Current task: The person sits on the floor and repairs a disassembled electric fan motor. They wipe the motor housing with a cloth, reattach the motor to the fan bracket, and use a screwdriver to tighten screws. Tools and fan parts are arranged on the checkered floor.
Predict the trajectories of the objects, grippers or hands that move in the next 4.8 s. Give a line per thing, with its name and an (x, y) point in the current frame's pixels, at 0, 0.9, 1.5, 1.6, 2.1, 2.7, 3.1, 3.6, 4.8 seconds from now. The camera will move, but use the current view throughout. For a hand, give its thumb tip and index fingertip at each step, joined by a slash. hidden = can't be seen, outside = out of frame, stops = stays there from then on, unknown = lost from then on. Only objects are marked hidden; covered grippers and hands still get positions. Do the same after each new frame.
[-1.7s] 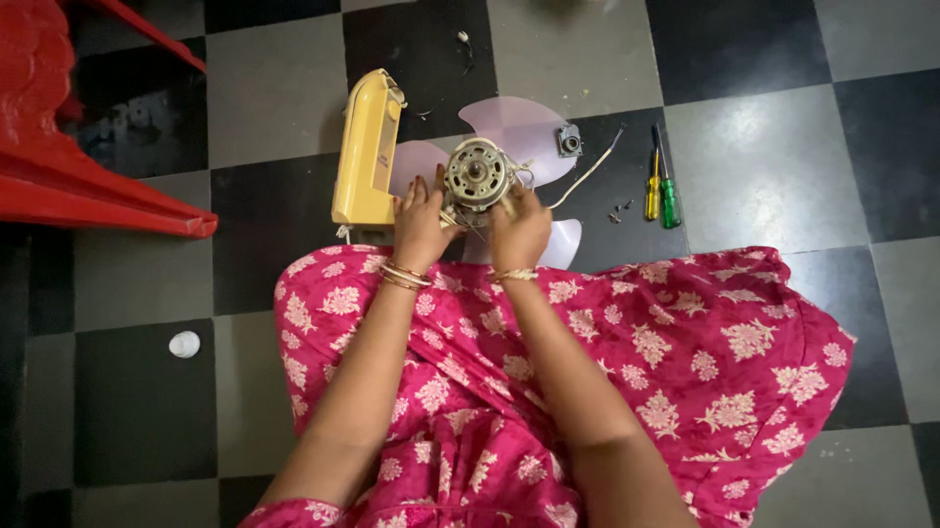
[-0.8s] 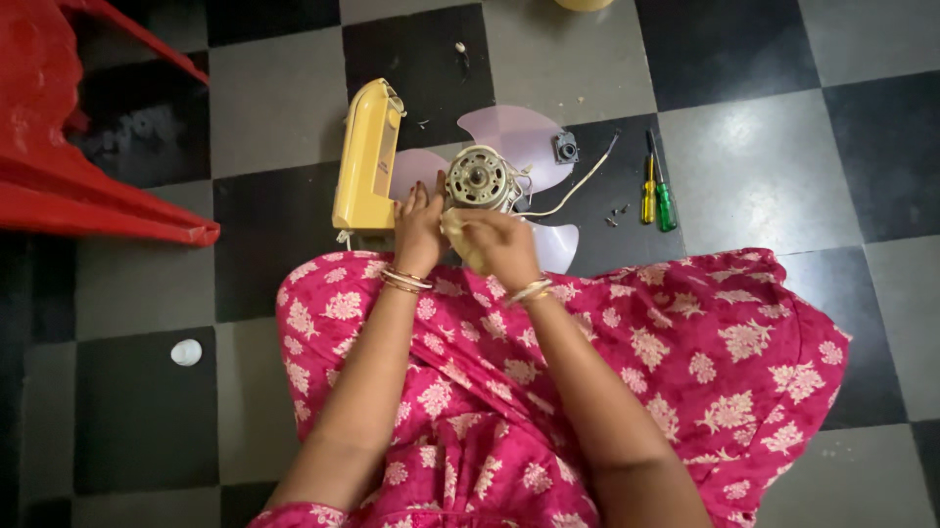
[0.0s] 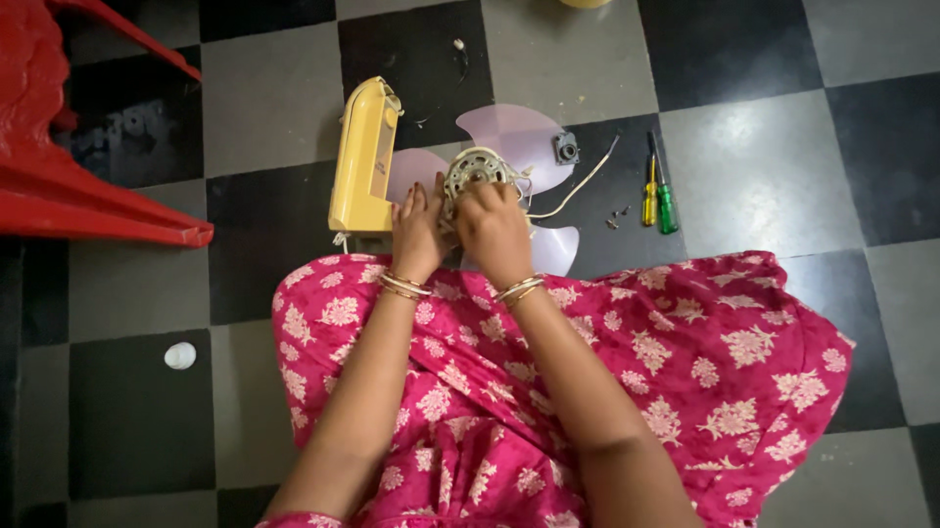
pale yellow cloth: hidden (441, 188) (471, 134) (476, 120) (454, 159) (486, 173) (509, 183) (498, 230) (470, 195)
left hand: (460, 235)/(437, 173) (462, 240)/(438, 193) (465, 242)/(434, 196) (464, 243)/(430, 195) (463, 244)/(428, 195) (462, 237)/(421, 181) (474, 226)/(424, 167) (467, 226)/(410, 168) (415, 207)/(413, 196)
right hand: (464, 211)/(461, 202) (442, 159)/(438, 155) (421, 158)/(417, 152) (417, 148)/(416, 143) (450, 157)/(451, 141) (532, 154)/(546, 153) (512, 182)/(506, 172) (499, 213)/(494, 202) (425, 227)/(426, 208)

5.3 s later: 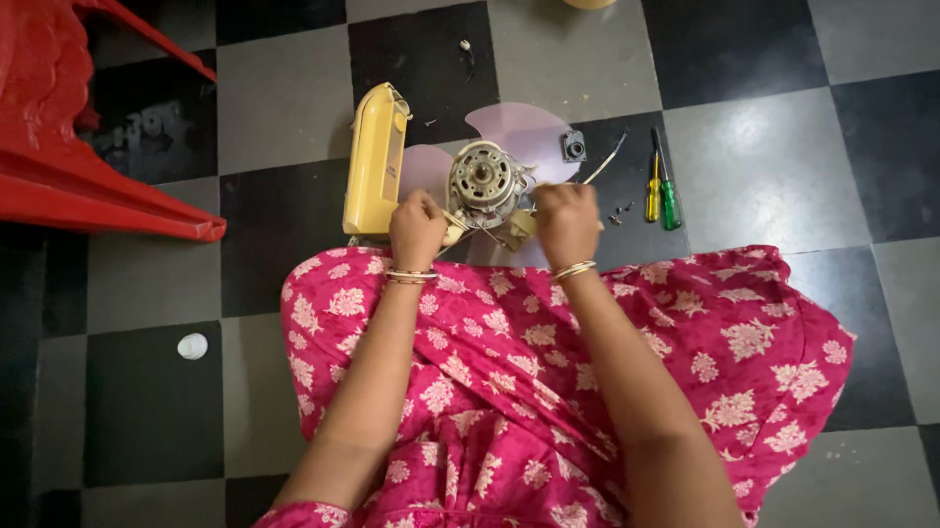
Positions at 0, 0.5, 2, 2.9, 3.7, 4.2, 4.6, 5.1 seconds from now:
pale yellow cloth: (538, 194) (537, 177) hidden (583, 195) (477, 158) (554, 108) (508, 131) (461, 155)
left hand: (430, 203)/(431, 205) (451, 198)/(426, 169) (465, 195)/(441, 180) (467, 200)/(446, 184) (456, 211)/(444, 204) (485, 223)/(452, 179) (480, 232)/(452, 183) (482, 230)/(452, 186)
right hand: (535, 202)/(528, 192) (530, 181)/(538, 166) (508, 201)/(513, 196) (519, 202)/(500, 196) (439, 202)/(442, 192) (493, 133)/(488, 133) (475, 131)/(484, 123) (464, 145)/(465, 139)

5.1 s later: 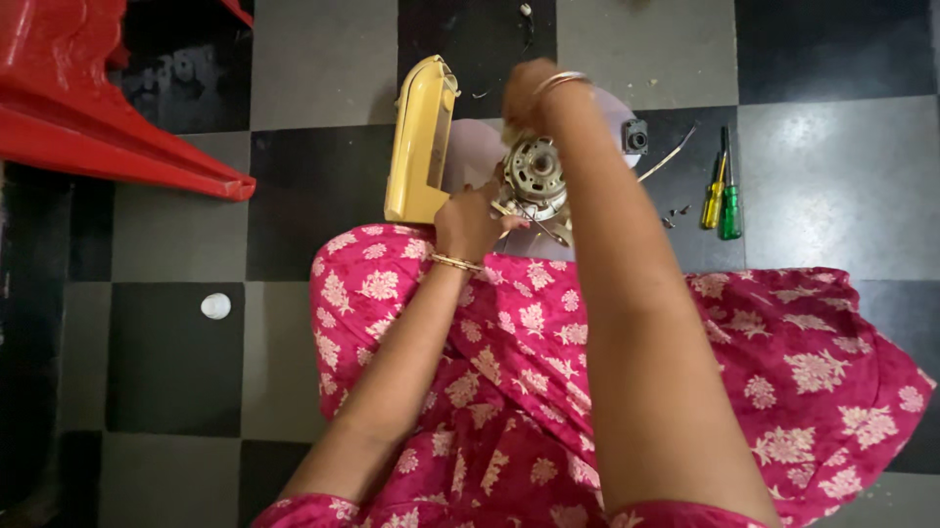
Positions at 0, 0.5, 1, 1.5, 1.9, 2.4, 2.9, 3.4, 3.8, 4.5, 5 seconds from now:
pale yellow cloth: (513, 136) (594, 183) (583, 172) (569, 148) (571, 151) (606, 176) (643, 201) hidden hidden (592, 223) (560, 185)
left hand: (528, 224)/(501, 171) (530, 223)/(496, 198) (531, 224)/(495, 199) (523, 222)/(491, 199) (518, 217)/(490, 198) (517, 217)/(493, 195) (519, 218)/(493, 199) (524, 220)/(492, 199) (520, 216)/(492, 197) (488, 194)/(492, 188) (482, 188)/(478, 196)
right hand: (519, 126)/(519, 118) (600, 178)/(598, 172) (592, 167)/(590, 162) (580, 162)/(573, 146) (576, 163)/(569, 144) (580, 165)/(576, 149) (595, 167)/(583, 147) (569, 222)/(563, 214) (559, 206)/(556, 196) (526, 218)/(519, 200) (502, 215)/(511, 197)

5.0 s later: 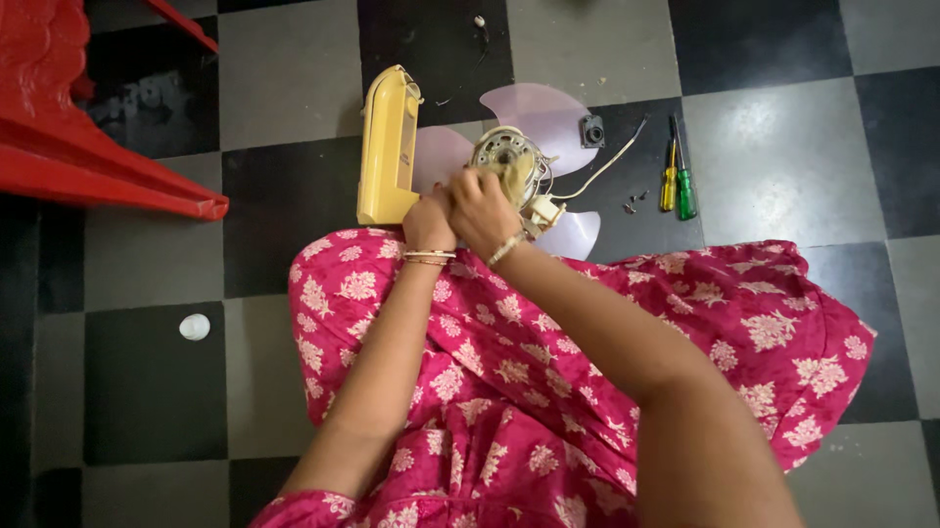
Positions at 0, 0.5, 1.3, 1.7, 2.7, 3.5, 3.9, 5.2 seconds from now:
pale yellow cloth: (515, 179) (586, 167) (486, 116) (489, 110) (508, 133) (571, 180) (538, 171) (541, 169)
left hand: (445, 190)/(442, 198) (482, 219)/(467, 177) (485, 225)/(467, 198) (485, 228)/(468, 195) (486, 226)/(465, 183) (485, 223)/(460, 198) (483, 225)/(457, 205) (455, 194)/(439, 194)
right hand: (464, 212)/(471, 194) (516, 171)/(500, 156) (434, 171)/(434, 149) (439, 159)/(440, 148) (485, 136)/(478, 132) (568, 156)/(561, 158) (526, 145)/(524, 133) (541, 181)/(536, 140)

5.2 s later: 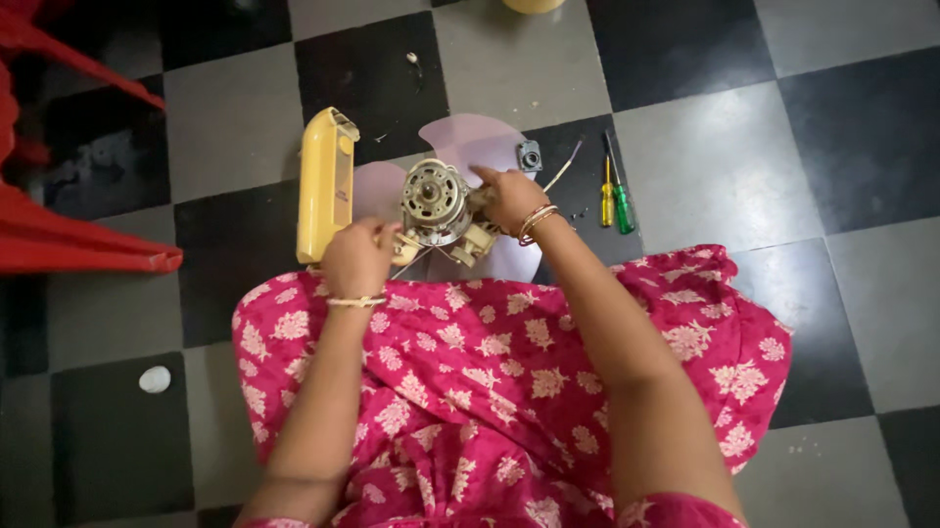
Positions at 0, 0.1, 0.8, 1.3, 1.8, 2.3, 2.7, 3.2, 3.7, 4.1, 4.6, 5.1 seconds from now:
pale yellow cloth: (480, 197) (487, 195) (459, 198) (498, 174) (502, 201) (481, 215) (484, 221) (480, 221) (503, 195) (454, 206) (506, 208) (492, 246)
left hand: (397, 226)/(383, 227) (402, 237)/(395, 245) (493, 227)/(500, 213) (502, 229)/(520, 227) (508, 240)/(519, 231) (474, 226)/(486, 221) (467, 223)/(477, 214) (462, 216)/(464, 208) (439, 197)/(447, 194) (437, 206)/(438, 187) (416, 191)/(428, 181) (384, 184)/(425, 167)
right hand: (481, 208)/(473, 169) (484, 202)/(483, 190) (430, 162)/(449, 169) (480, 158)/(506, 176) (489, 209)/(493, 189) (469, 205)/(470, 191) (476, 192)/(466, 184) (470, 199)/(477, 188) (496, 165)/(494, 162) (455, 220)/(452, 207) (505, 188)/(502, 183) (439, 264)/(412, 219)

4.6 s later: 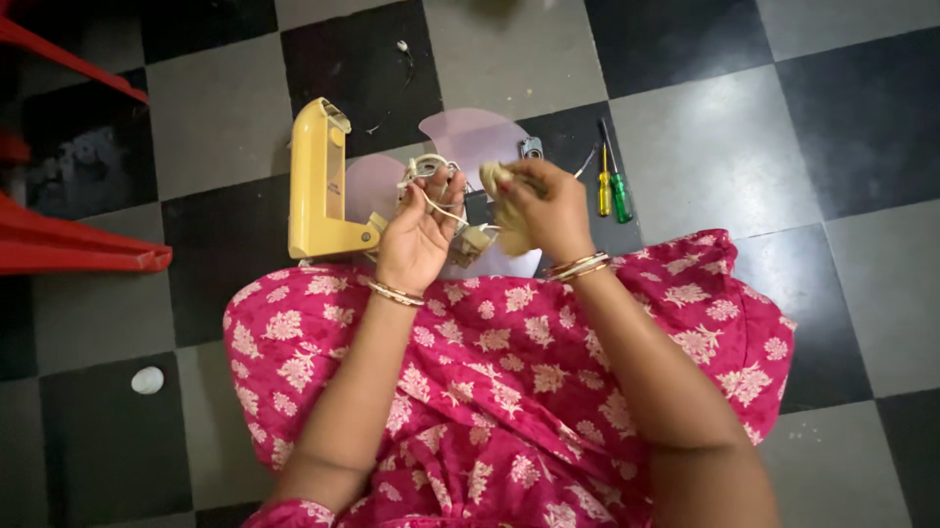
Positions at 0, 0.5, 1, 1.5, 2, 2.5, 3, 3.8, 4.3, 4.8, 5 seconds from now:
pale yellow cloth: (504, 205) (492, 245) (554, 203) (462, 202) (475, 247) (466, 232) (433, 209) (429, 220) (428, 214) (446, 209) (453, 212)
small black capacitor with wires: hidden hidden (442, 226) (435, 220) (430, 217) (439, 237) (423, 233) hidden hidden (436, 229) (436, 229)
left hand: (411, 188)/(424, 178) (377, 182)/(419, 163) (417, 182)/(444, 182) (395, 190)/(445, 176) (392, 182)/(441, 179) (420, 190)/(453, 203) (403, 186)/(437, 179) (396, 186)/(378, 146) (381, 191)/(380, 160) (382, 180)/(432, 166) (370, 174)/(429, 155)
right hand: (503, 185)/(500, 179) (438, 264)/(410, 219) (471, 218)/(463, 186) (480, 236)/(460, 204) (476, 229)/(454, 208) (444, 219)/(441, 196) (444, 233)/(430, 206) (447, 242)/(415, 210) (449, 240)/(432, 221) (455, 230)/(432, 191) (438, 246)/(433, 187)

